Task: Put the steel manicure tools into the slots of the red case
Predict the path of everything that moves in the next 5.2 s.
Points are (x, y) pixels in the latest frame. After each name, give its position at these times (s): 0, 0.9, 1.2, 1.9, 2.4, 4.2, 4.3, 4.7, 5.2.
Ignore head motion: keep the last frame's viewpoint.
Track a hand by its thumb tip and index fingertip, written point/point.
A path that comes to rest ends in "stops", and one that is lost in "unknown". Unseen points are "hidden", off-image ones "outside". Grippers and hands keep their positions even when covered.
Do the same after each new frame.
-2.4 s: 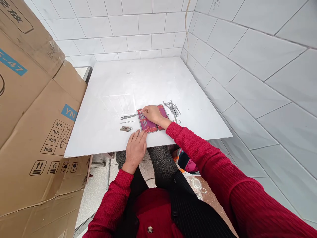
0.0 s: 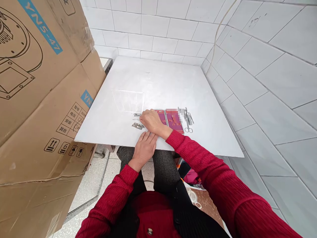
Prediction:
slim steel cuticle tool: (139, 116) (151, 114) (159, 114) (158, 114) (157, 118) (158, 120) stops
thin steel pick: (136, 120) (136, 120) (136, 120) (136, 120) (136, 120) (163, 113) (162, 113) (161, 113) (160, 116)
right hand: (142, 119)/(143, 123) (154, 116)/(150, 113) (161, 115)/(158, 107) (160, 112)/(155, 107) (160, 111)/(155, 111) (164, 114)/(160, 106) unknown

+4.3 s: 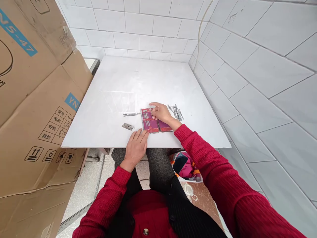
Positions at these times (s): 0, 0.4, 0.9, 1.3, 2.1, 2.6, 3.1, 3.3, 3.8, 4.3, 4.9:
thin steel pick: (151, 112) (149, 112) (149, 115) (149, 118) (149, 119) hidden hidden hidden hidden hidden hidden
steel cuticle pusher: (131, 114) (131, 114) (131, 114) (131, 114) (131, 114) (131, 114) (131, 114) (130, 116) (129, 114) (129, 115) (145, 114)

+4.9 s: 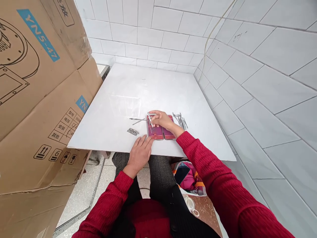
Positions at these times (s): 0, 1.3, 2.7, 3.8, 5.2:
steel cuticle pusher: (150, 120) (155, 118) (154, 125) hidden (155, 125)
slim steel scraper: (138, 122) (138, 122) (138, 122) (138, 117) (158, 117)
right hand: (151, 123)/(148, 114) (157, 117)/(154, 111) (157, 119)/(153, 119) (143, 119)/(140, 118) (159, 117)/(157, 109)

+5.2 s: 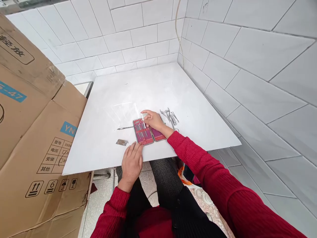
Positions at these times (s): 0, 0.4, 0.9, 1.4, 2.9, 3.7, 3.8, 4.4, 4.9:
slim steel scraper: (144, 121) (145, 123) (145, 126) (145, 129) hidden (145, 132) stops
flat steel nail file: (125, 128) (125, 128) (125, 128) (125, 128) (122, 126) (142, 120) (144, 120) (145, 121) (146, 122)
right hand: (144, 122)/(140, 114) (145, 119)/(141, 116) (148, 118)/(142, 121) (148, 121)/(142, 123) (126, 126)/(122, 126) unknown

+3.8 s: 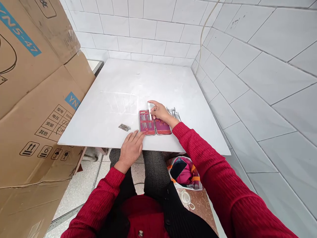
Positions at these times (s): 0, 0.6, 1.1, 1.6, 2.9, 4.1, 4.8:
flat steel nail file: (150, 111) (150, 112) (151, 114) (152, 119) (151, 120) hidden hidden
left hand: (140, 142)/(146, 134) (140, 142)/(145, 135) (139, 142)/(145, 134) (140, 141)/(146, 134) (140, 143)/(146, 135) (142, 146)/(142, 146) (142, 145)/(142, 147)
right hand: (152, 114)/(147, 103) (152, 113)/(148, 105) (156, 108)/(150, 105) (154, 110)/(149, 114) (156, 130)/(150, 129) (126, 133)/(125, 131) (124, 134)/(125, 134)

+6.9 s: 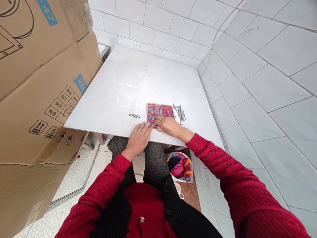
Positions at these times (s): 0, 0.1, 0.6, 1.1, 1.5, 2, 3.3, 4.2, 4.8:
steel nail clipper: (135, 116) (135, 116) (135, 116) (135, 116) (134, 115) (133, 116) (157, 122) (152, 123) (150, 123)
right hand: (157, 126)/(156, 126) (155, 126)/(155, 126) (153, 125)/(152, 127) (137, 116)/(137, 116) (137, 115)/(137, 116) (136, 117)/(137, 117) (162, 122)/(160, 122) (155, 123)/(152, 122) (154, 123)/(151, 123)

